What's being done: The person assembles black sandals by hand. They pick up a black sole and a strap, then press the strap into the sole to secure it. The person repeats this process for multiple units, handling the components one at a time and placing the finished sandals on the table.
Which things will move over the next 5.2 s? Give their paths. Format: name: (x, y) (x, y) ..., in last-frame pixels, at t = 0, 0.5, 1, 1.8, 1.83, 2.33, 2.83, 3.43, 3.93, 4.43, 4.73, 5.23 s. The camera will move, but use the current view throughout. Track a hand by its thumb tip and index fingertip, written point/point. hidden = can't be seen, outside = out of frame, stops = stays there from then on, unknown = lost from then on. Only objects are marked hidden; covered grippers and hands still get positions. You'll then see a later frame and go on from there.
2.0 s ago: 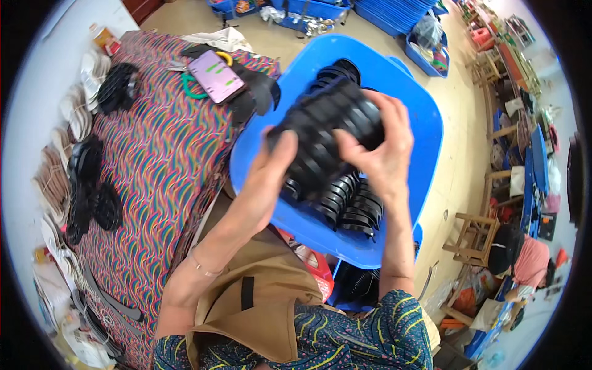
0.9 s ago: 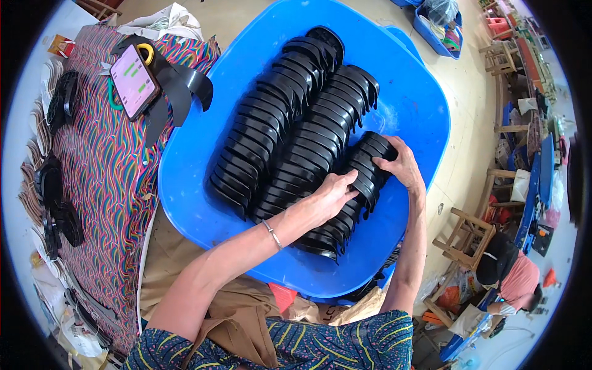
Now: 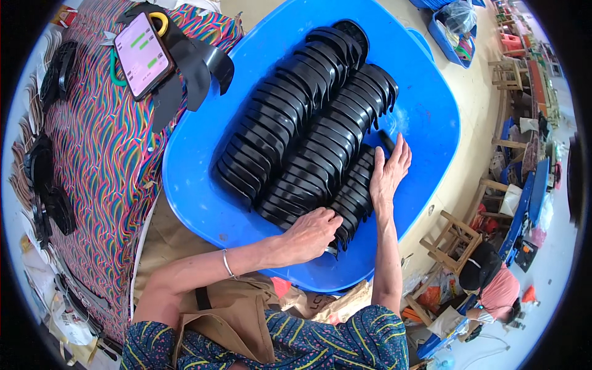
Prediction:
stack of black soles: (367, 171) (370, 170) (366, 169) (342, 197) stops
curved gray-black strap: hidden hidden hidden (80, 288) (80, 288) (80, 288) (85, 286) (76, 287) (58, 247) (67, 206) stops
curved gray strap: hidden hidden hidden (86, 287) (86, 287) (86, 287) (86, 287) (86, 287) (78, 290) (80, 297) stops
left hand: (329, 238)/(335, 226) (290, 238)/(296, 216) (280, 232)/(286, 210) (238, 251)/(240, 227) (222, 253)/(222, 229) (86, 286)/(80, 279) (88, 286)/(87, 288) (97, 303)/(91, 293) (90, 288)/(87, 286) (45, 218)/(32, 212) (44, 217)/(39, 213) (39, 216)/(38, 212)
right hand: (378, 149)/(400, 135) (397, 151)/(397, 137) (393, 152)/(393, 143) (397, 135)/(409, 125) (398, 133)/(408, 124) (232, 151)/(232, 133) (117, 305)/(103, 302) (75, 291)/(81, 296) (36, 192)/(37, 187) (44, 201)/(45, 190) (42, 201)/(42, 193) (41, 206)/(42, 189)

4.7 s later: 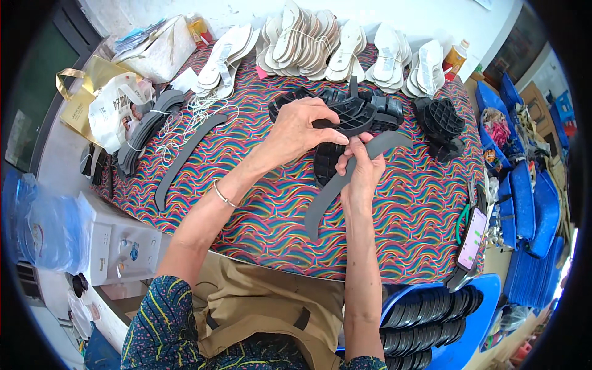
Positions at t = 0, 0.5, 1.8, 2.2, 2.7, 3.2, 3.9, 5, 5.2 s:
curved gray-black strap: (346, 174) (343, 168) (325, 158) (325, 164) (346, 166) (451, 224) (338, 231) (333, 234) (333, 234)
black gridded sole: (344, 115) (346, 114) (331, 109) (321, 84) (283, 56) (273, 200) (273, 205) (303, 236) (303, 236)
left hand: (341, 142)/(333, 122) (341, 130)/(335, 121) (346, 98)/(336, 102) (297, 61)/(309, 70) (241, 51)/(262, 52) (276, 232)/(265, 214) (267, 202)/(253, 176) (306, 225)/(309, 213) (305, 225)/(308, 214)
right hand: (355, 136)/(360, 134) (350, 134)/(360, 129) (333, 144)/(339, 113) (335, 156)/(335, 127) (347, 146)/(349, 122) (486, 201)/(466, 168) (339, 237)/(334, 239) (331, 232)/(333, 208) (332, 231)/(331, 211)

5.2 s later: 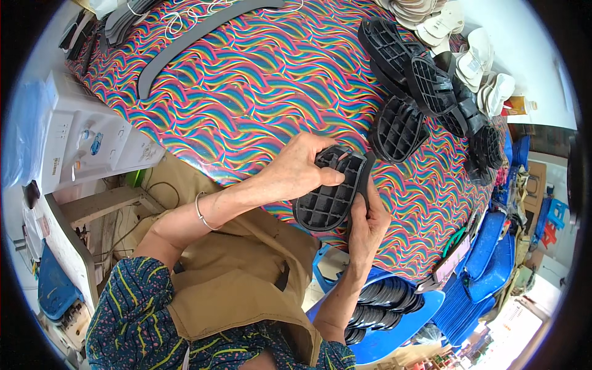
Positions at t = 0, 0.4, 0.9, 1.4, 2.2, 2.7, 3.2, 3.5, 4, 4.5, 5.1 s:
curved gray-black strap: (361, 202) (355, 199) (356, 204) (364, 212) (312, 210) (304, 204) (305, 228) (299, 232) (293, 225) (294, 215) (301, 196)
black gridded sole: (329, 191) (328, 189) (335, 179) (348, 184) (296, 196) (283, 194) (289, 205) (293, 201) (293, 198) (295, 196) (294, 192)
left hand: (340, 180)/(345, 167) (339, 176)/(344, 162) (345, 161)/(349, 150) (356, 164)/(354, 147) (290, 203)/(287, 170) (280, 184)/(298, 137) (291, 221)/(301, 185) (285, 224)/(300, 196) (283, 228)/(294, 188) (287, 215)/(303, 161) (290, 218)/(345, 161)
right hand: (359, 196)/(365, 172) (355, 199)/(360, 174) (347, 225)/(341, 219) (348, 227)/(339, 219) (328, 222)/(337, 205) (326, 217)/(334, 203) (327, 238)/(324, 230) (325, 269)/(336, 266) (323, 232)/(326, 229) (322, 215)/(320, 214) (331, 202)/(324, 205)

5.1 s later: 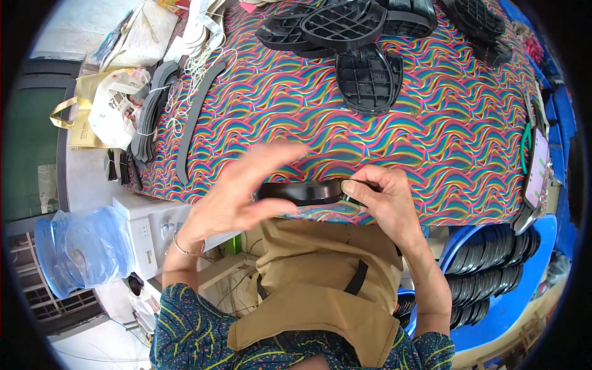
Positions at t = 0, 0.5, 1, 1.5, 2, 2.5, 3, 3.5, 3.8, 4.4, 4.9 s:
curved gray-black strap: (305, 192) (310, 191) (290, 215) (297, 172) (302, 152) (298, 148) (297, 150) (311, 126) (323, 133) (343, 153) (374, 138)
black gridded sole: (301, 192) (287, 201) (273, 250) (289, 224) (299, 207) (301, 196) (304, 184) (317, 179) (329, 186) (345, 198) (374, 192)
left hand: (299, 215)/(306, 145) (299, 208)/(318, 185) (278, 239)/(273, 204) (286, 206)/(270, 162) (293, 181)/(280, 140) (295, 175)/(293, 139) (318, 160)/(318, 155) (312, 156)/(295, 122) (324, 166)/(300, 132) (347, 178)/(330, 142) (341, 176)/(368, 131)
right hand: (347, 184)/(348, 190) (360, 188)/(362, 174) (383, 244)/(385, 228) (346, 237)/(352, 227) (343, 223)/(354, 212) (319, 228)/(353, 198) (271, 228)/(286, 221) (384, 198)/(375, 167) (370, 195)/(360, 166) (378, 188)/(377, 166) (411, 169)/(400, 150)

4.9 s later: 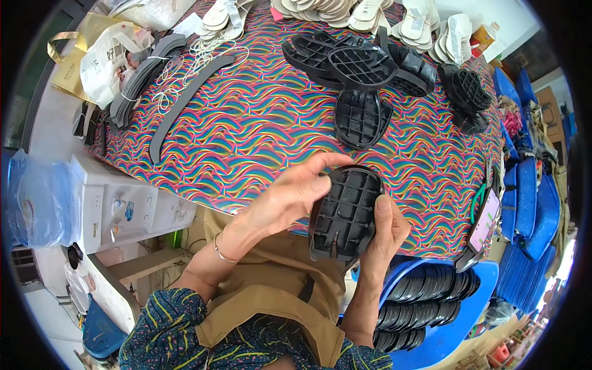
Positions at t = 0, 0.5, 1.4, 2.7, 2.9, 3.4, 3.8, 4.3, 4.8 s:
curved gray-black strap: (356, 168) (370, 166) (375, 168) (341, 193) (333, 191) (338, 177) (330, 167) (331, 140) (330, 138)
black gridded sole: (346, 213) (356, 211) (360, 206) (323, 225) (313, 225) (322, 212) (319, 202) (323, 181) (322, 181)
left hand: (330, 192)/(352, 162) (323, 171)/(351, 173) (331, 192)/(337, 183) (329, 229)/(350, 176) (323, 227)/(346, 174) (329, 210)/(334, 159) (325, 200)/(324, 153) (330, 177)/(313, 130) (328, 174)/(314, 130)
right hand: (379, 200)/(371, 183) (398, 207)/(390, 185) (389, 204)/(398, 185) (354, 199)/(344, 195) (340, 201)/(340, 189) (358, 194)/(355, 176) (356, 191)/(352, 174) (343, 208)/(346, 178) (348, 195)/(347, 175)

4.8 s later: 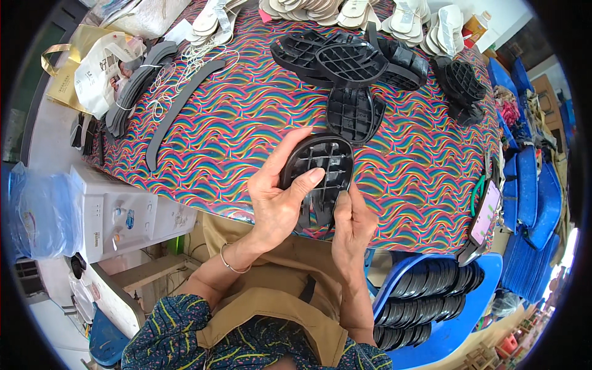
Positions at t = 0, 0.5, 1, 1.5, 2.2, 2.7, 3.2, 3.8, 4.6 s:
curved gray-black strap: (323, 137) (325, 157) (344, 178) (334, 202) (320, 219) (310, 219) (323, 204) (329, 197) (352, 171)
black gridded sole: (317, 180) (319, 198) (327, 215) (322, 204) (323, 219) (315, 222) (317, 211) (326, 207) (341, 187)
left hand: (322, 173)/(306, 130) (325, 192)/(319, 147) (323, 224)/(340, 165) (311, 210)/(340, 164) (318, 224)/(331, 166) (317, 226)/(318, 163) (312, 210)/(314, 187) (308, 196)/(299, 183) (331, 197)/(331, 164)
right hand: (345, 193)/(343, 173) (350, 178)/(353, 160) (355, 189)/(356, 174) (343, 211)/(354, 188) (323, 231)/(322, 204) (321, 231)/(312, 206) (325, 219)/(327, 192) (328, 209)/(333, 184) (373, 199)/(369, 182)

